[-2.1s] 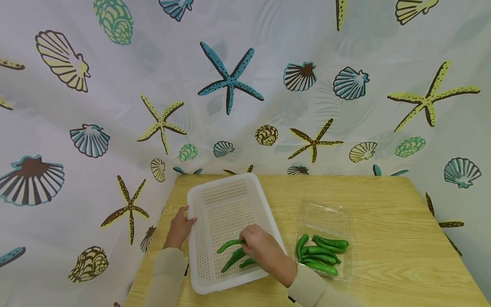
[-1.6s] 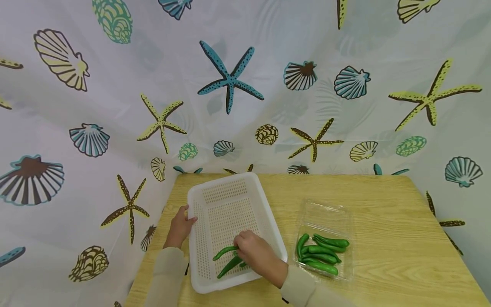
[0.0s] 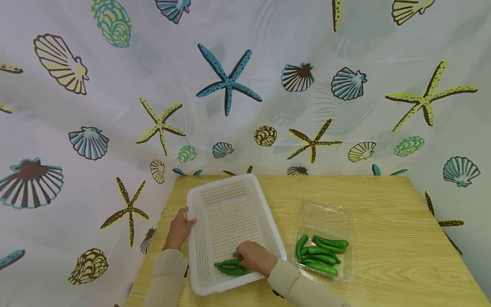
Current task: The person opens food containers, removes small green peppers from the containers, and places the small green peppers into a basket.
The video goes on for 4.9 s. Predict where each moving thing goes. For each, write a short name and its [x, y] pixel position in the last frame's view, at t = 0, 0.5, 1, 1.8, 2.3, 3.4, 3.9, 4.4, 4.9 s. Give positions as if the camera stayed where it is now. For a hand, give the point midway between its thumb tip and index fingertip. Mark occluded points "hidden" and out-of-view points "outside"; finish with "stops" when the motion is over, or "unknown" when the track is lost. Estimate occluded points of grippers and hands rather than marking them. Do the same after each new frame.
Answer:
thick small green pepper: [321, 252] [321, 252] [321, 252] [321, 252] [321, 252] [321, 252] [320, 251] [319, 246] [315, 237]
right hand: [242, 257] [241, 251] [243, 242] [266, 228] [287, 226] [318, 246] [318, 249] [317, 245] [313, 236]

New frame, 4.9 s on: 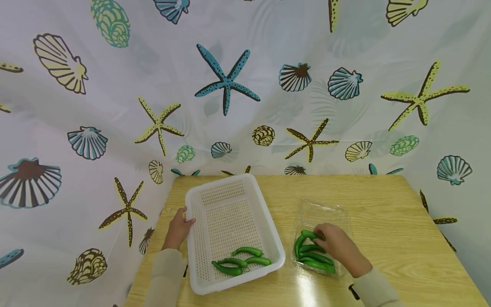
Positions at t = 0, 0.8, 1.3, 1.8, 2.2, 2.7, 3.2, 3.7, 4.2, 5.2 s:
thick small green pepper: [313, 235] [296, 223] [281, 220] [263, 222] [255, 226] [247, 234] [244, 243] [242, 250] stops
right hand: [311, 234] [295, 222] [281, 221] [265, 222] [258, 226] [251, 232] [247, 240] [247, 246] stops

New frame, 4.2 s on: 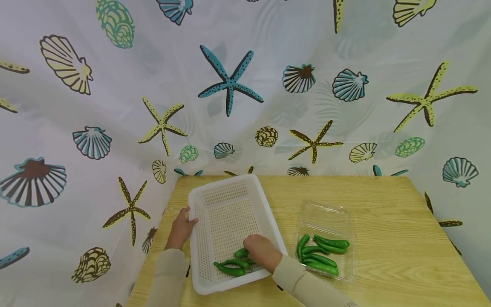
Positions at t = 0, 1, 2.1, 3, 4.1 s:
right hand: [251, 248] [250, 248] [260, 234] [290, 223] [321, 237]

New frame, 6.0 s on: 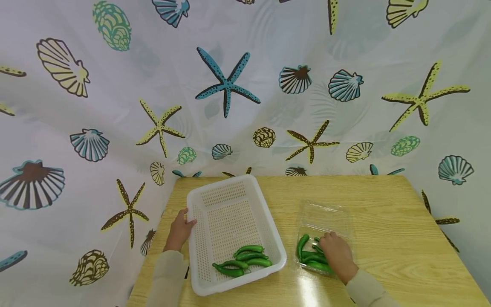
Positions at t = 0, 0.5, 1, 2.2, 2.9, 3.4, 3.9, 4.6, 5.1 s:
tapered small green pepper: [324, 243] [321, 241] [316, 239] [286, 220] [263, 222] [248, 229] [243, 237] [243, 245] [245, 249]
right hand: [324, 243] [322, 241] [317, 237] [287, 219] [266, 220] [256, 225] [249, 233] [249, 240] [250, 243]

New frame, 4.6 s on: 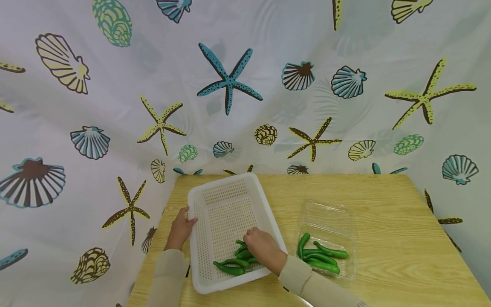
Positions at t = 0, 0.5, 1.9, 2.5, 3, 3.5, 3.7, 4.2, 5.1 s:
tapered small green pepper: [245, 244] [247, 247] [247, 245] [255, 246] stops
right hand: [250, 239] [251, 242] [250, 239] [253, 232] [262, 226] [276, 222] [280, 221] [294, 225] [311, 238]

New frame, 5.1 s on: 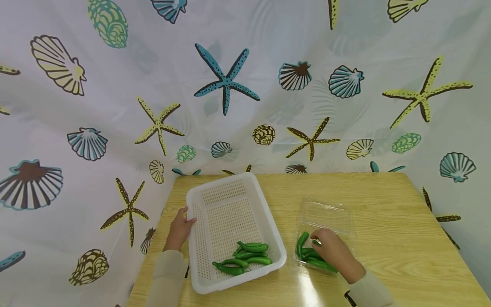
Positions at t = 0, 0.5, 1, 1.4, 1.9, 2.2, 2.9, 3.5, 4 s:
curved small green pepper: [315, 255] [315, 255] [319, 253] [319, 253] [319, 249] [320, 242] [294, 221] [273, 218] [252, 220]
right hand: [309, 238] [317, 246] [320, 250] [319, 252] [322, 248] [322, 241] [297, 222] [277, 218] [259, 220]

